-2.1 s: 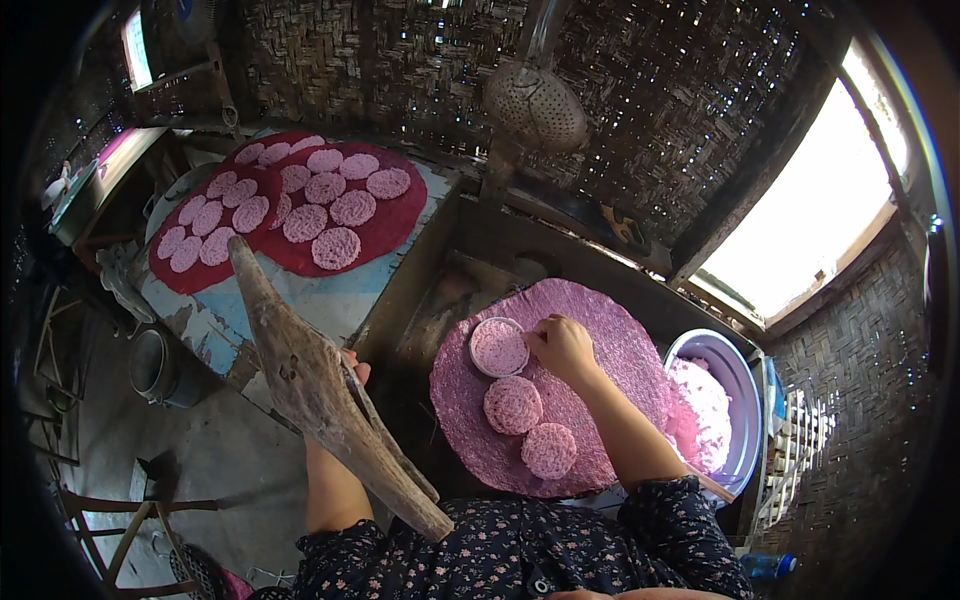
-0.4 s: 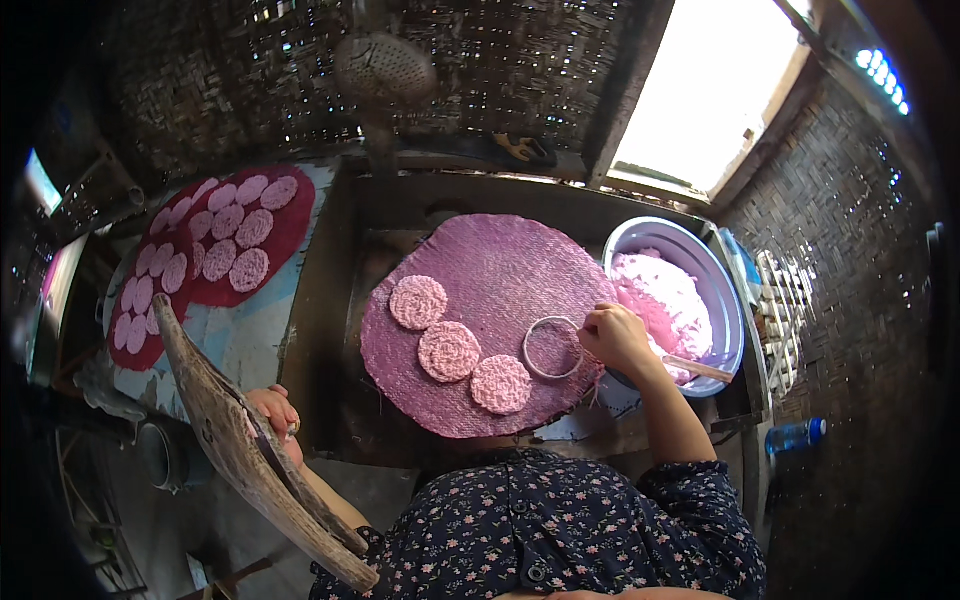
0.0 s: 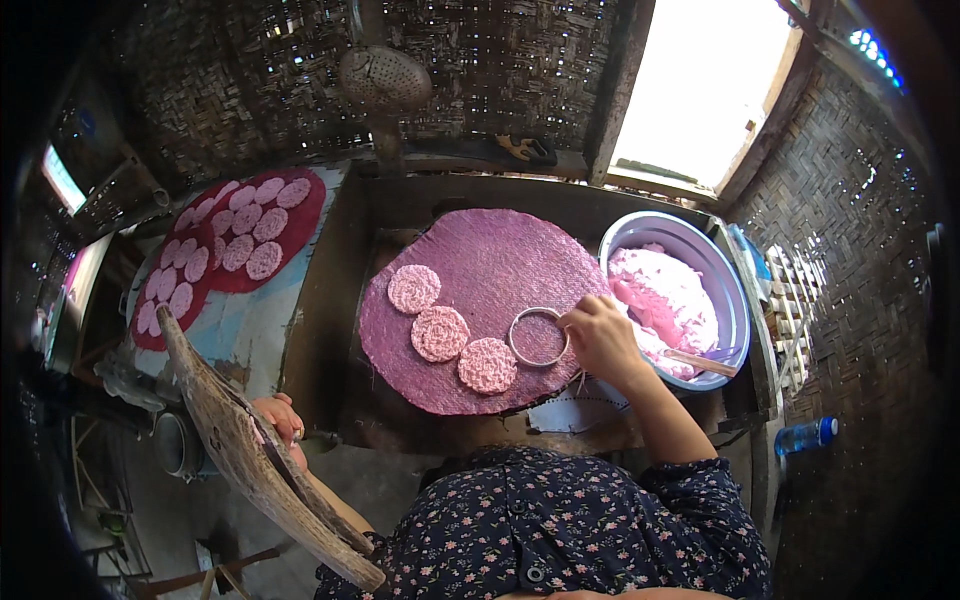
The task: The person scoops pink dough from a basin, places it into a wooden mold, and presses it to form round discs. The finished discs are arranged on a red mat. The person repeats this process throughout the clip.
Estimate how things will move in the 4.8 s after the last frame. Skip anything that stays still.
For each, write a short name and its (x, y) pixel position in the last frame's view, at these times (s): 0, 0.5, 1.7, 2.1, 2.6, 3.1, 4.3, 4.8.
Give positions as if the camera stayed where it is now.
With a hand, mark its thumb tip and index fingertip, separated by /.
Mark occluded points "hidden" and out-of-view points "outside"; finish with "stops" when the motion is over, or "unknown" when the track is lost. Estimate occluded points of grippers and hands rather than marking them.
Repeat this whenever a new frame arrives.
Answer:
wooden press plunger with handle bar: (245, 450) (274, 517) (333, 472) (543, 286) (780, 325) (692, 265) (541, 367) (618, 346)
wooden press holder with metal barrel: (282, 462) (313, 518) (388, 481) (519, 320) (623, 317) (597, 277) (402, 339) (528, 327)
wooden dough spatula: (701, 361) (701, 361) (701, 361) hidden hidden hidden (650, 361) (656, 359)
left hand: (257, 448)/(274, 427) (290, 512)/(306, 489) (305, 468)/(332, 436) (535, 365)/(512, 344) (617, 342)/(609, 324) (615, 277)/(604, 238) (452, 406)/(417, 358) (582, 356)/(532, 309)
right hand: (568, 331)/(563, 327) (534, 374)/(523, 367) (531, 364)/(521, 361) (581, 320)/(573, 260) (769, 317)/(787, 265) (674, 343)/(682, 325) (660, 369)/(657, 368) (661, 367)/(665, 367)

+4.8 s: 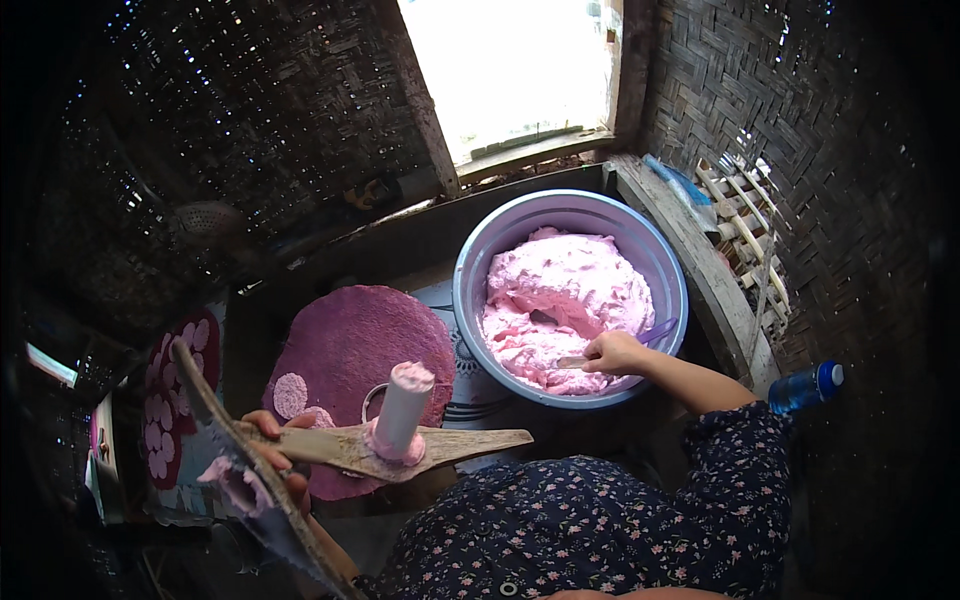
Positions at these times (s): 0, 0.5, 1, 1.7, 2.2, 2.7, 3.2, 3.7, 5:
wooden press plunger with handle bar: (390, 449) (513, 359) (532, 362) (511, 352) (507, 362) (509, 342) (493, 350) (503, 316) (424, 429)
wooden press holder with metal barrel: (252, 480) (463, 322) (486, 314) (460, 303) (455, 304) (466, 300) (424, 297) (430, 282) (277, 387)
wooden dough spatula: (578, 361) (639, 268) (592, 272) (594, 260) (561, 286) (571, 267) (570, 285) (543, 279) (601, 385)
left hand: (312, 488)/(275, 451) (470, 342)/(452, 307) (498, 337)/(482, 293) (472, 324)/(455, 292) (463, 312)/(456, 286) (476, 318)/(460, 287) (440, 307)/(433, 278) (441, 277)/(432, 253) (317, 394)/(303, 353)
right hand: (586, 369)/(595, 364) (662, 296)/(643, 276) (545, 310)/(526, 286) (606, 282)/(614, 250) (559, 304)/(557, 285) (570, 286)/(592, 262) (583, 284)/(582, 265) (566, 301)/(572, 284) (512, 365)/(422, 428)

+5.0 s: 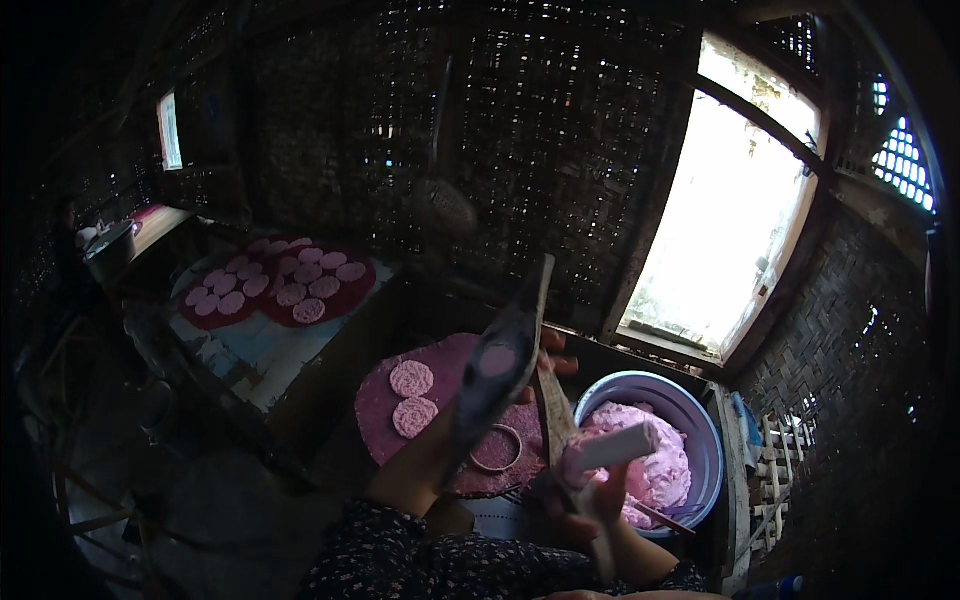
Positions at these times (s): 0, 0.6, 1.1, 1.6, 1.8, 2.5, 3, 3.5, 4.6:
wooden press plunger with handle bar: (578, 457) (524, 366) (537, 370) (576, 351) (564, 382) (526, 394) (546, 395) (520, 414) (488, 391)
wooden press holder with metal barrel: (497, 364) (485, 402) (493, 394) (526, 414) (519, 416) (500, 421) (523, 415) (495, 428) (453, 389)
left hand: (532, 389)/(536, 360) (492, 431)/(497, 399) (505, 434)/(508, 396) (495, 344)/(502, 255) (476, 319)/(496, 294) (426, 323)/(447, 324) (456, 327)/(473, 332) (427, 334)/(446, 344) (478, 412)/(470, 382)
right hand: (646, 450)/(568, 459) (534, 457)/(539, 384) (573, 452)/(539, 426) (630, 414)/(563, 460) (623, 409)/(566, 464) (578, 426)/(553, 450) (591, 428)/(578, 442) (556, 446)/(550, 447) (523, 405)/(505, 402)

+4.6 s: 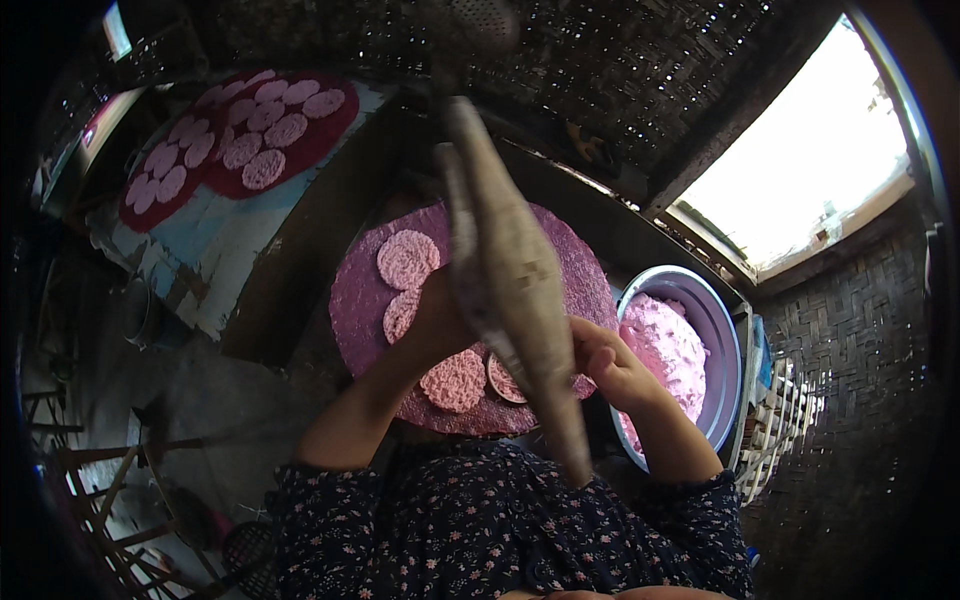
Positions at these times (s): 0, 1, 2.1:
small ring mold: (511, 376) (520, 370) (484, 316)
wooden press plunger with handle bar: (518, 285) (270, 380) (290, 379)
wooden press holder with metal barrel: (468, 277) (327, 370) (347, 364)
left hand: (502, 315)/(491, 267) (357, 369)/(345, 361) (355, 374)/(358, 349)
right hand: (583, 350)/(546, 318) (559, 351)/(566, 352) (522, 305)/(531, 305)

